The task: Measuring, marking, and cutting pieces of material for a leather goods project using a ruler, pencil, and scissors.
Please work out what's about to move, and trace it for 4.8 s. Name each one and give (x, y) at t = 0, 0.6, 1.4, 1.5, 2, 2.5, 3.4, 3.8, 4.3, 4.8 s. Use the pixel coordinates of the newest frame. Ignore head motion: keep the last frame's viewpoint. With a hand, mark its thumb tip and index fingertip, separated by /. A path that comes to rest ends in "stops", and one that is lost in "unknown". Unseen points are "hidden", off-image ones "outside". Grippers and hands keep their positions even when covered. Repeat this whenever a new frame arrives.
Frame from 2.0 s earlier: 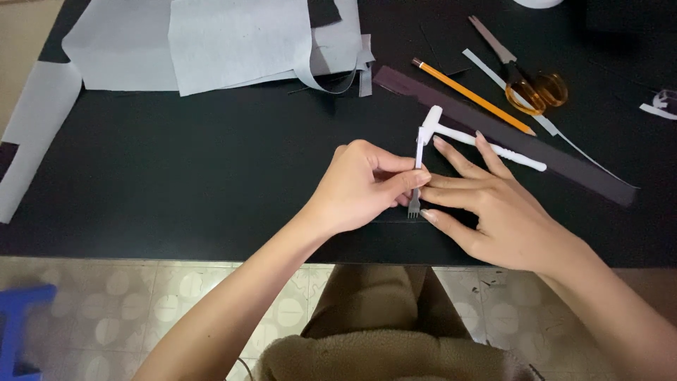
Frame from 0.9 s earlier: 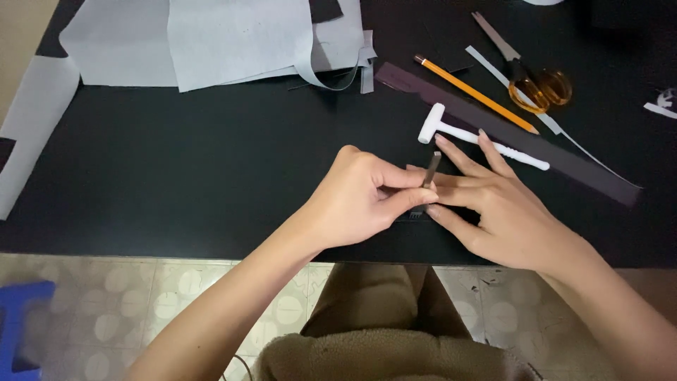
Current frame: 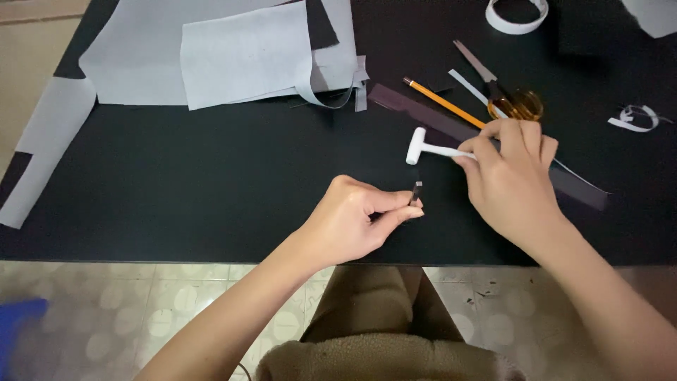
metal pronged stitching chisel: (415, 197) (417, 189) (420, 187) (417, 187) (411, 187) (419, 186) (418, 193) (430, 185) (466, 160) (460, 167)
small white mallet: (457, 153) (458, 143) (438, 162) (437, 163) (443, 159) (439, 153) (419, 166) (449, 134) (495, 103) (476, 108)
small black leather rectangle with grey back: (399, 220) (399, 220) (399, 220) (399, 220) hidden hidden (374, 198) stops
left hand: (419, 216)/(424, 200) (421, 207)/(420, 211) (425, 201)/(394, 212) (423, 201)/(396, 213) (416, 209)/(409, 212) (414, 216)/(414, 212) (357, 195)/(360, 164) (357, 199)/(364, 172) stops
right hand: (462, 160)/(467, 150) (430, 195)/(419, 141) (416, 204)/(420, 200) (414, 203)/(416, 194) (418, 206)/(415, 175) (412, 197)/(405, 178) (407, 201)/(398, 194) (429, 178)/(425, 175) (476, 134)/(462, 142) (465, 143)/(451, 154)

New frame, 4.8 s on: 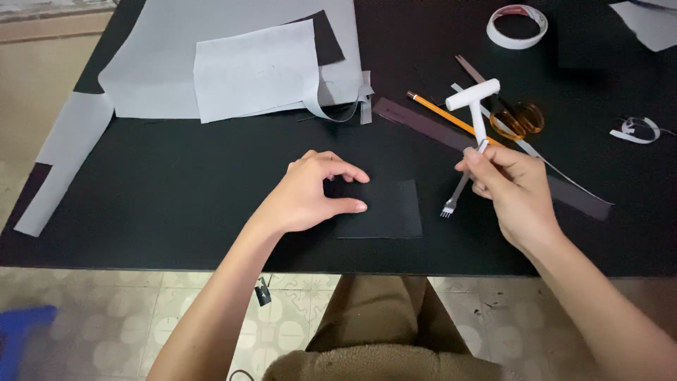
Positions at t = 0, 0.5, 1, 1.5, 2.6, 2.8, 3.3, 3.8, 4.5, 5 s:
metal pronged stitching chisel: (464, 180) (461, 178) (461, 176) (459, 177) (453, 172) (450, 173) (471, 179) (525, 163) (484, 148) (461, 156)
small white mallet: (478, 124) (474, 123) (472, 123) (471, 123) (480, 125) (475, 126) (478, 124) (526, 106) (493, 129) (463, 134)
small black leather rectangle with grey back: (381, 210) (382, 216) (386, 219) (386, 221) (387, 197) (383, 212) (336, 200) (279, 189) stops
larger black leather rectangle with grey back: hidden hidden hidden hidden hidden hidden (384, 192) (389, 170) (386, 186) (384, 181)
left hand: (362, 208)/(369, 184) (393, 238)/(400, 204) (401, 239)/(410, 210) (401, 239)/(410, 216) (401, 224)/(409, 216) (401, 228)/(413, 204) (344, 238)/(352, 209) (411, 227)/(420, 170) (342, 204)/(354, 194) (284, 210)/(261, 176)
right hand: (469, 156)/(456, 167) (465, 156)/(453, 169) (462, 156)/(451, 170) (462, 158)/(451, 172) (461, 151)/(448, 160) (454, 153)/(444, 162) (459, 146)/(446, 158) (505, 124)/(488, 135) (467, 159)/(471, 145) (458, 160)/(454, 149)

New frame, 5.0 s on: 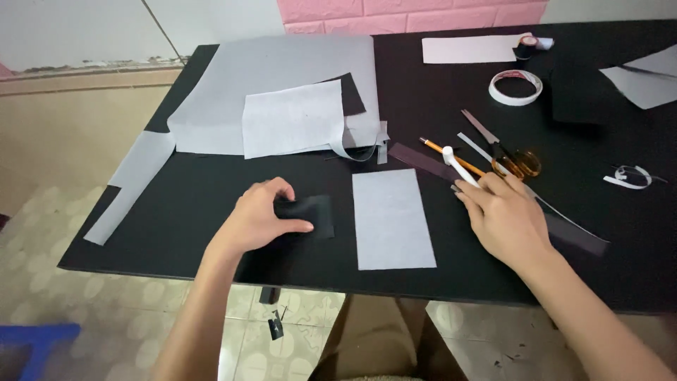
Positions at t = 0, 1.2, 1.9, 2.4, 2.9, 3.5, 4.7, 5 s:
metal pronged stitching chisel: (455, 188) (482, 197) stops
small white mallet: (465, 175) (484, 186) stops
small black leather rectangle with grey back: (304, 215) (398, 239) (399, 237) (404, 237) (370, 169) (322, 199) stops
short white tape strip: hidden hidden hidden hidden hidden hidden (528, 245) (431, 260)
left hand: (308, 232)/(290, 203) (410, 249)/(411, 218) (411, 251)/(407, 221) (409, 250)/(410, 224) (373, 177)/(376, 167) (367, 248)/(375, 209) (408, 215)/(417, 203) (398, 251)/(407, 239)
right hand: (462, 197)/(459, 187) (430, 247)/(421, 214) (427, 248)/(416, 214) (476, 227)/(467, 209) (475, 217)/(467, 207) outside (565, 262)/(539, 272) (444, 232)/(434, 281)

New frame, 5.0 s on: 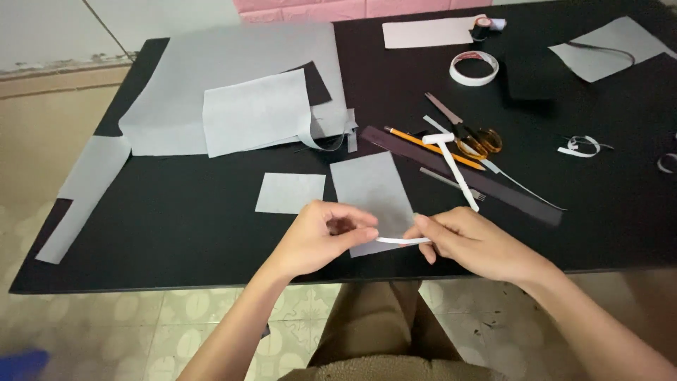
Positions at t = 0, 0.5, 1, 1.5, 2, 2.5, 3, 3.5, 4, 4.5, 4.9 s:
small black leather rectangle with grey back: (290, 193) (290, 193) (290, 193) (290, 193) (290, 193) (290, 193) (290, 193) (290, 193) (298, 196) (381, 171) (378, 170)
short white tape strip: (404, 240) (386, 231) (393, 224) (403, 201) (409, 189) (411, 207) (415, 206) (423, 190) (438, 198) (417, 172) (414, 177)
left hand: (372, 235)/(379, 222) (362, 233)/(366, 242) (368, 220)/(367, 224) (384, 180)/(384, 175) (412, 201)/(389, 152) (411, 215)/(397, 171) (412, 216)/(397, 175) (374, 187)/(359, 167) (310, 194)/(309, 187) (388, 156)/(398, 147) (394, 158)/(405, 148)
right hand: (413, 211)/(408, 260) (412, 229)/(404, 219) (420, 225)/(416, 226) (424, 220)/(420, 216) (419, 220)/(418, 217) (438, 220)/(431, 211) (441, 224)/(430, 214) (425, 185)/(419, 187) (441, 185)/(432, 192) (403, 151)/(399, 156) (408, 159)/(404, 161)

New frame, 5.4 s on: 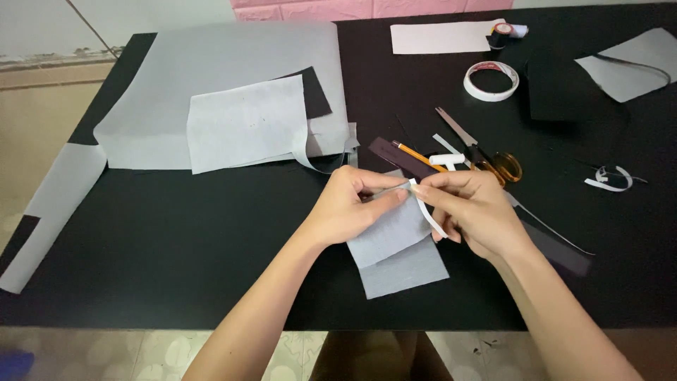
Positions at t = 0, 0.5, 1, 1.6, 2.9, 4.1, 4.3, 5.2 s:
small black leather rectangle with grey back: (387, 228) (387, 228) (388, 228) (383, 224) (381, 209) (382, 209) (382, 209) (374, 213)
short white tape strip: (425, 211) (425, 212) (426, 214) (420, 210) (403, 184) (404, 184) (404, 184) (403, 190)
left hand: (404, 197)/(418, 180) (403, 198)/(417, 180) (405, 198)/(418, 180) (398, 177)/(407, 168) (386, 163)/(398, 157) (385, 162)/(395, 155) (382, 161)/(394, 155) (397, 186)/(396, 155)
right hand: (420, 195)/(413, 194) (421, 198)/(414, 196) (421, 196)/(411, 194) (415, 192)/(408, 189) (414, 204)/(412, 180) (414, 203)/(412, 179) (414, 204)/(411, 180) (416, 207)/(426, 203)

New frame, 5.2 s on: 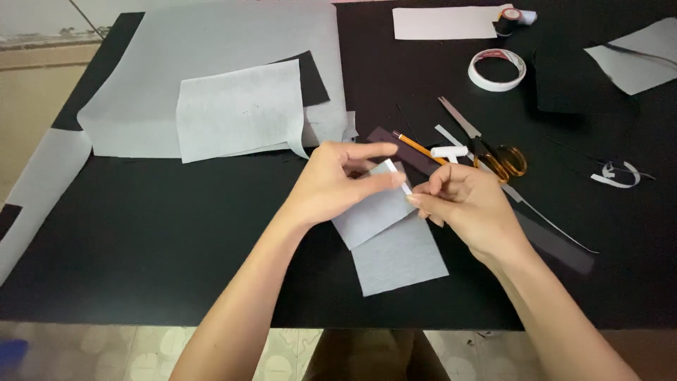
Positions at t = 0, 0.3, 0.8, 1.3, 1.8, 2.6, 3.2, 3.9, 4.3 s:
small black leather rectangle with grey back: (372, 207) (366, 217) (364, 218) (365, 211) (381, 209) (382, 172) (395, 155) (349, 131) (338, 128)
short white tape strip: (403, 184) (393, 188) (396, 188) (396, 183) (399, 177) (410, 170) (427, 200) (407, 157) (398, 146)
amber-handled scissors: (479, 142) (479, 142) (479, 142) (479, 142) (479, 142) (479, 142) (479, 142) (484, 147) (511, 100)
left hand: (398, 180)/(397, 147) (401, 197)/(397, 182) (386, 185)/(390, 186) (390, 178)/(396, 177) (392, 151)/(400, 180) (384, 170)/(386, 158) (410, 179)/(410, 163) (382, 166)/(383, 162) (375, 158)/(370, 160)
right hand: (416, 201)/(427, 197) (409, 206)/(424, 204) (412, 207)/(417, 196) (424, 184)/(416, 164) (416, 192)/(410, 201) (471, 142)/(412, 176) (433, 178)/(439, 152) (510, 178)/(509, 135) (511, 137)/(528, 106)

